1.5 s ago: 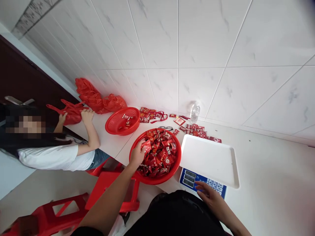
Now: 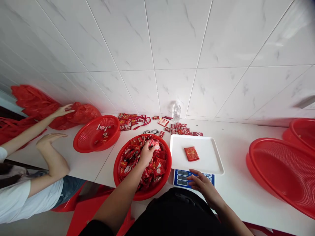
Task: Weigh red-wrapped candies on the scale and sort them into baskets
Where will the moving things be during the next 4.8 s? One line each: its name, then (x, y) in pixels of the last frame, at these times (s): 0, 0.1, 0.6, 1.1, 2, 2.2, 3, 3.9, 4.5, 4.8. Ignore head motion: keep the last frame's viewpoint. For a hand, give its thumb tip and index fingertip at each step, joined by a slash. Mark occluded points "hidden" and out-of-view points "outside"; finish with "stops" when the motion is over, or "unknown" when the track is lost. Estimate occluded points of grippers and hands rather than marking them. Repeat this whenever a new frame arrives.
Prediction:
small dark red candy: hidden hidden (186, 160) (181, 147) stops
red candy with white label: hidden hidden (186, 166) (197, 163) stops
red candy with round logo: hidden hidden (197, 164) (206, 158) stops
left hand: (155, 146)/(152, 140) (159, 147)/(157, 141) (188, 155)/(187, 158) (159, 150)/(160, 148) (163, 158)/(163, 154) (163, 158)/(162, 157) (155, 149)/(154, 147) (149, 143)/(148, 143) (154, 141)/(155, 142) (151, 139)/(152, 140)
right hand: (193, 173)/(190, 170) (191, 172)/(187, 169) (198, 165)/(195, 167) (202, 171)/(203, 163) (197, 175)/(195, 169) (197, 175)/(195, 169) (195, 177)/(192, 173) (194, 179)/(190, 174) stops

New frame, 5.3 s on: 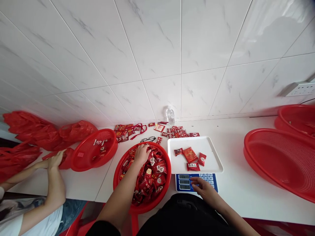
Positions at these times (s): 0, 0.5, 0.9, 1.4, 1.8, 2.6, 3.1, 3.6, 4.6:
large square red candy packet: (190, 155) (190, 155) (190, 155) (190, 155) (190, 155) (192, 150) (191, 146) (192, 146) (204, 148)
red candy with white label: (193, 167) (193, 167) (193, 167) (193, 167) (193, 167) (196, 160) hidden hidden hidden
red candy with round logo: (202, 159) (202, 159) (202, 159) (202, 159) (202, 159) (208, 156) hidden hidden hidden
small red candy: hidden hidden (146, 149) (182, 158) (184, 158) (184, 158) hidden hidden hidden
left hand: (150, 151)/(150, 148) (149, 152)/(152, 151) (145, 149)/(148, 146) (181, 161)/(183, 153) (171, 175)/(169, 160) (180, 166)/(179, 152) (185, 155)/(188, 150) (188, 146)/(186, 144) (200, 157)/(194, 142)
right hand: (193, 185)/(189, 180) (193, 186)/(190, 181) (193, 185)/(190, 180) (196, 178)/(192, 173) (184, 164)/(187, 151) (190, 165)/(191, 151) (196, 157)/(190, 150) (195, 149)/(194, 143) (206, 150)/(198, 147)

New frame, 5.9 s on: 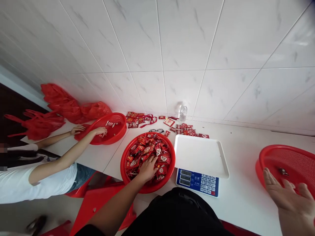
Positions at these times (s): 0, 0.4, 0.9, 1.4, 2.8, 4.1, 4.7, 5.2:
long red candy packet: hidden hidden hidden hidden (178, 147) (187, 162) stops
plain red candy packet: hidden hidden hidden hidden hidden (199, 161) (199, 176) (197, 179)
left hand: (157, 168)/(157, 157) (152, 168)/(155, 162) (147, 147)/(148, 144) (171, 148)/(170, 140) (174, 144)/(173, 147) (161, 150)/(159, 142) (162, 146)/(163, 145) (183, 159)/(187, 149)
right hand: (295, 188)/(286, 184) (267, 179)/(262, 172) (259, 177)/(252, 168) (248, 171)/(242, 164) (232, 167)/(228, 161) (203, 158)/(201, 156) (203, 167)/(198, 167) (196, 168)/(192, 166)

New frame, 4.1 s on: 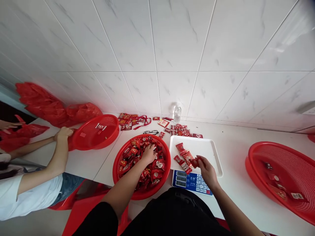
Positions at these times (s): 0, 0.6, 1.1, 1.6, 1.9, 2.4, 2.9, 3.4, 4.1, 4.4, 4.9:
orange-red candy packet: (188, 157) (188, 157) (188, 157) (188, 157) (188, 157) (188, 157) (188, 157) (188, 157) (188, 157) (213, 150) hidden
plain red candy packet: (195, 162) (195, 178) (194, 181) (195, 172) (196, 166) (178, 154) (184, 155) (184, 155) (184, 155) (180, 154) (179, 155)
left hand: (156, 153)/(154, 145) (157, 148)/(158, 148) (179, 161)/(182, 150) (180, 155)/(181, 143) (182, 156)/(184, 147) (169, 155)/(174, 152) (182, 163)/(185, 151) (168, 179)/(167, 165) (169, 182)/(169, 169) (170, 175)/(171, 165) (169, 165)/(173, 158)
right hand: (199, 159)/(196, 157) (199, 168)/(194, 168) (192, 170)/(188, 168) (195, 163)/(193, 161) (199, 160)/(195, 158) (204, 166)/(200, 163) (203, 173)/(199, 170) (206, 177)/(201, 175) (192, 166)/(191, 154) (180, 162)/(180, 150) (185, 155)/(182, 150)

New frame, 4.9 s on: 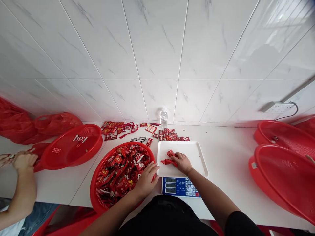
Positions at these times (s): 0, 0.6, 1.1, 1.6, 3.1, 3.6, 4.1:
left hand: (157, 176)/(161, 167) (169, 160)/(171, 157) (180, 166)/(178, 164) (170, 154)/(174, 158) (140, 171)/(143, 169) (138, 162)/(137, 154) (144, 165)/(145, 160)
right hand: (173, 162)/(170, 157) (183, 151)/(184, 150) (181, 152)/(182, 152) (175, 162)/(175, 163) unknown

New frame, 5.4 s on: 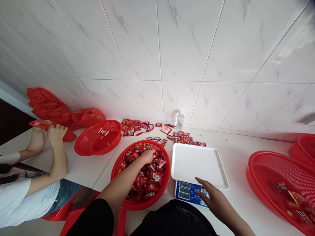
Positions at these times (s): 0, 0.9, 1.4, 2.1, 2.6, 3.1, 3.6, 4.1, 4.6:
red candy packet: hidden hidden hidden hidden (155, 152) (172, 165) (183, 163) (185, 159) (184, 162)
dark red patterned candy: hidden hidden hidden hidden hidden (177, 165) (199, 166) (194, 165) (192, 164)
left hand: (157, 154)/(157, 153) (166, 147)/(164, 141) (159, 154)/(158, 149) (157, 164)/(158, 156) (156, 155)/(156, 152) (177, 156)/(176, 159) (188, 157)/(185, 156) (188, 165)/(183, 152) (156, 154)/(157, 150)
right hand: (199, 191)/(195, 178) (241, 166)/(267, 151) unknown

